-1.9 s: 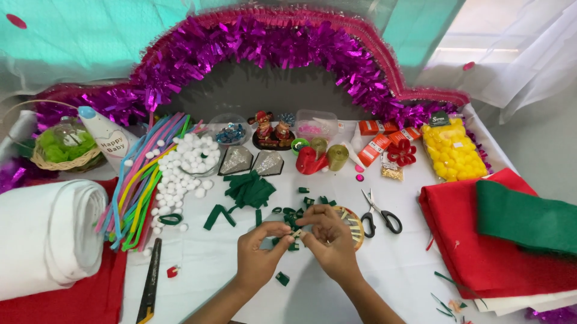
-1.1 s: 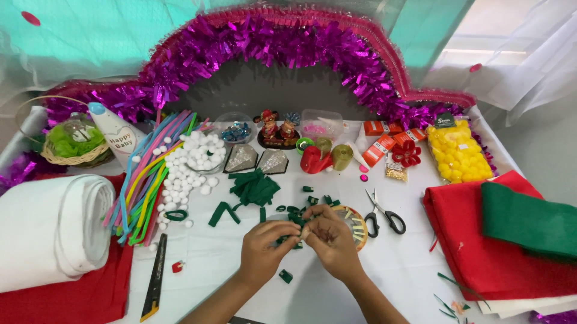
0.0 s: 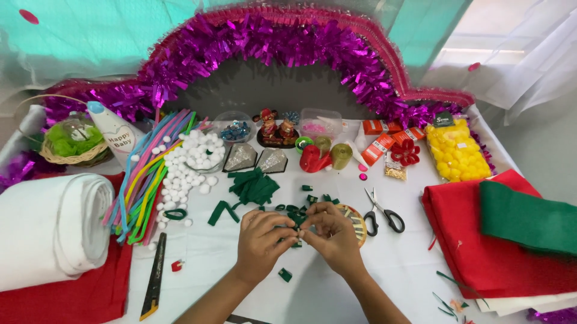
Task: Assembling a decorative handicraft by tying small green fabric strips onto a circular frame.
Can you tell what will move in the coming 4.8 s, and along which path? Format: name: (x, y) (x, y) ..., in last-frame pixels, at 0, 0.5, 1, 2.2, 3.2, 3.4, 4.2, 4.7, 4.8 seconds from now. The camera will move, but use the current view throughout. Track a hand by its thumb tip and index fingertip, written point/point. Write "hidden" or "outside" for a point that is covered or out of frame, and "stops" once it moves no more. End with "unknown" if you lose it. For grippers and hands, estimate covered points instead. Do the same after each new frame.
roll of double-sided tape: (347, 226) (347, 226) (347, 226) (336, 231) (335, 241) stops
left hand: (298, 234)/(294, 236) (297, 234)/(291, 233) (296, 232)/(289, 233) (286, 227)/(294, 226) (285, 230)/(289, 231) (289, 232)/(290, 230) (239, 206)/(254, 191) (204, 219)/(231, 212) (210, 211)/(230, 210)
right hand: (297, 232)/(300, 227) (298, 231)/(298, 230) (296, 232)/(294, 230) (360, 220)/(339, 222) (353, 236)/(347, 241) (352, 235)/(348, 237) (350, 213)/(346, 213) (294, 239)/(289, 239) (300, 234)/(295, 232)

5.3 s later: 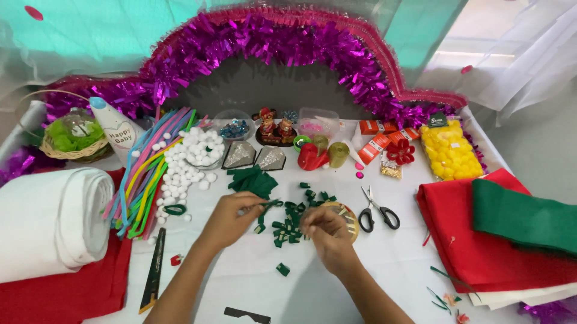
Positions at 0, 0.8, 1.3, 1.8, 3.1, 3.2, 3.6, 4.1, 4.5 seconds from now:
small green felt strip: (269, 204) (285, 225) (277, 210) (275, 205) (284, 226) (289, 226) (291, 223) stops
left hand: (262, 207)/(270, 203) (287, 228)/(289, 226) (276, 214)/(280, 210) (273, 210)/(271, 212) (284, 229)/(278, 232) (286, 231)/(279, 234) (288, 226)/(288, 226) (284, 225)/(287, 225) (288, 224)/(289, 214)
right hand: (306, 228)/(307, 227) (289, 224)/(300, 219) (290, 223)/(296, 221) (281, 254)/(297, 257) (300, 221)/(300, 207) (297, 224)/(298, 220) (294, 225)/(293, 217) (295, 223)/(294, 218) (288, 227)/(293, 215)

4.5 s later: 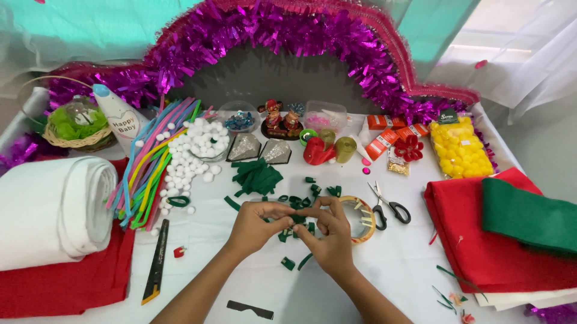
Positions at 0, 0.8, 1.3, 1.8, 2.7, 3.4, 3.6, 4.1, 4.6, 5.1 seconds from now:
left hand: (293, 220)/(295, 210) (294, 220)/(294, 207) (297, 222)/(294, 212) (293, 215)/(290, 209) (299, 220)/(294, 216) (300, 222)/(295, 216) (299, 223)/(293, 214) (300, 222)/(297, 214) (299, 222)/(300, 223) (299, 227)/(300, 227)
right hand: (294, 224)/(299, 212) (297, 223)/(300, 216) (298, 221)/(301, 220) (314, 214)/(321, 202) (302, 221)/(315, 203) (307, 221)/(311, 202) (308, 220)/(304, 211) (303, 221)/(300, 222) (305, 224)/(302, 227) (301, 228)/(301, 231)

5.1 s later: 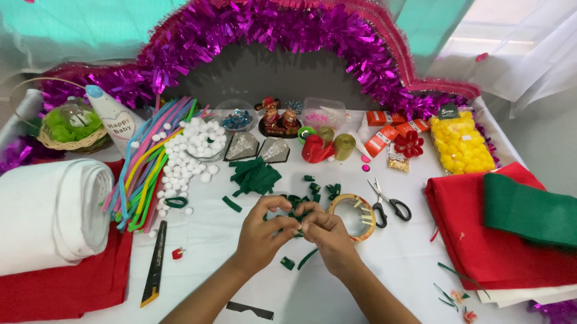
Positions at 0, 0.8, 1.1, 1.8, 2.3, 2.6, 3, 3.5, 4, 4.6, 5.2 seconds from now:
roll of double-sided tape: (352, 217) (352, 217) (352, 217) (352, 217) (352, 217) (352, 217) (347, 219) (337, 224) (336, 223) (339, 224) (340, 221)
small green felt strip: (300, 226) (301, 227) (296, 223) (306, 239) (313, 249) stops
small green felt strip: (307, 257) (307, 257) (307, 257) (304, 258) (300, 223) (296, 220) (284, 220) (283, 222) (282, 220) (284, 220) (291, 219)
left hand: (298, 226)/(298, 226) (299, 227)/(298, 224) (297, 221)/(293, 221) (293, 226)/(295, 233) (287, 229)/(298, 222) (291, 223)/(292, 223) (288, 219)/(290, 221) (288, 220)/(289, 221) (290, 219)/(290, 219) (291, 219)/(292, 219) (293, 218)/(295, 213)
right hand: (300, 227)/(299, 230) (305, 224)/(308, 221) (296, 223)/(297, 218) (312, 257)/(311, 257) (307, 225)/(303, 225) (306, 220)/(302, 218) (342, 208)/(372, 194) (350, 251)/(337, 197) (331, 217)/(335, 217) (336, 203)/(332, 204) (311, 219)/(318, 205)

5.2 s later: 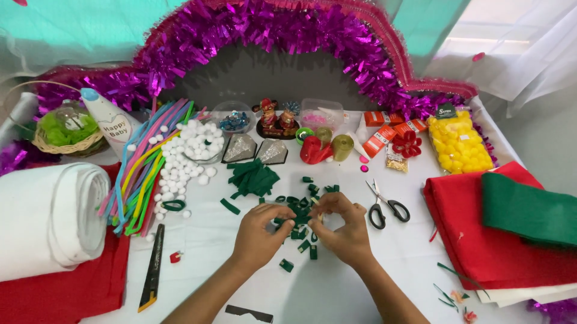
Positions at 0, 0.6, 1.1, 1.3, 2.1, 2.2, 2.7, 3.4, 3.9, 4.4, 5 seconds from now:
left hand: (293, 221)/(295, 216) (301, 229)/(305, 226) (299, 230)/(299, 229) (298, 229)/(295, 225) (298, 226)/(300, 223) (299, 226)/(300, 223) (300, 228)/(301, 225) (298, 230)/(301, 228) (298, 227)/(300, 227) (298, 224)/(296, 219) (298, 226)/(294, 220)
right hand: (310, 222)/(318, 208) (308, 224)/(320, 209) (304, 229)/(316, 211) (306, 229)/(312, 214) (310, 219)/(314, 224) (317, 215)/(320, 217) (321, 212)/(330, 192) (317, 214)/(338, 197) (322, 212)/(333, 202) (303, 228)/(312, 216) (305, 237)/(303, 232)

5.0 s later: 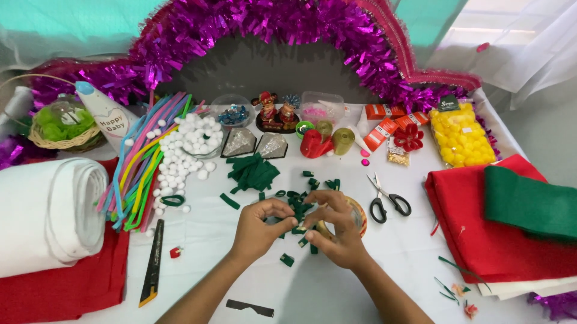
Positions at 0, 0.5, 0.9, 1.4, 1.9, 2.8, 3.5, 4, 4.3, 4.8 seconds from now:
small green felt strip: (299, 221) (300, 222) (301, 222) (301, 223) (302, 222) (295, 225) (296, 228) (297, 228) (299, 231) (302, 236)
left hand: (298, 221)/(294, 215) (299, 222)/(299, 217) (298, 220)/(299, 214) (297, 221)/(299, 217) (298, 222)/(300, 217) (300, 228)/(303, 222) (300, 233)/(299, 229) (301, 233)/(301, 224) (305, 237)/(303, 223) (308, 240)/(313, 232)
right hand: (305, 232)/(303, 227) (302, 228)/(304, 229) (304, 227)/(306, 227) (303, 229)/(305, 230) (303, 226)/(307, 226) (304, 227)/(307, 228) (301, 230)/(305, 230) (300, 230)/(305, 230) (297, 237)/(307, 228) (305, 244)/(313, 221)

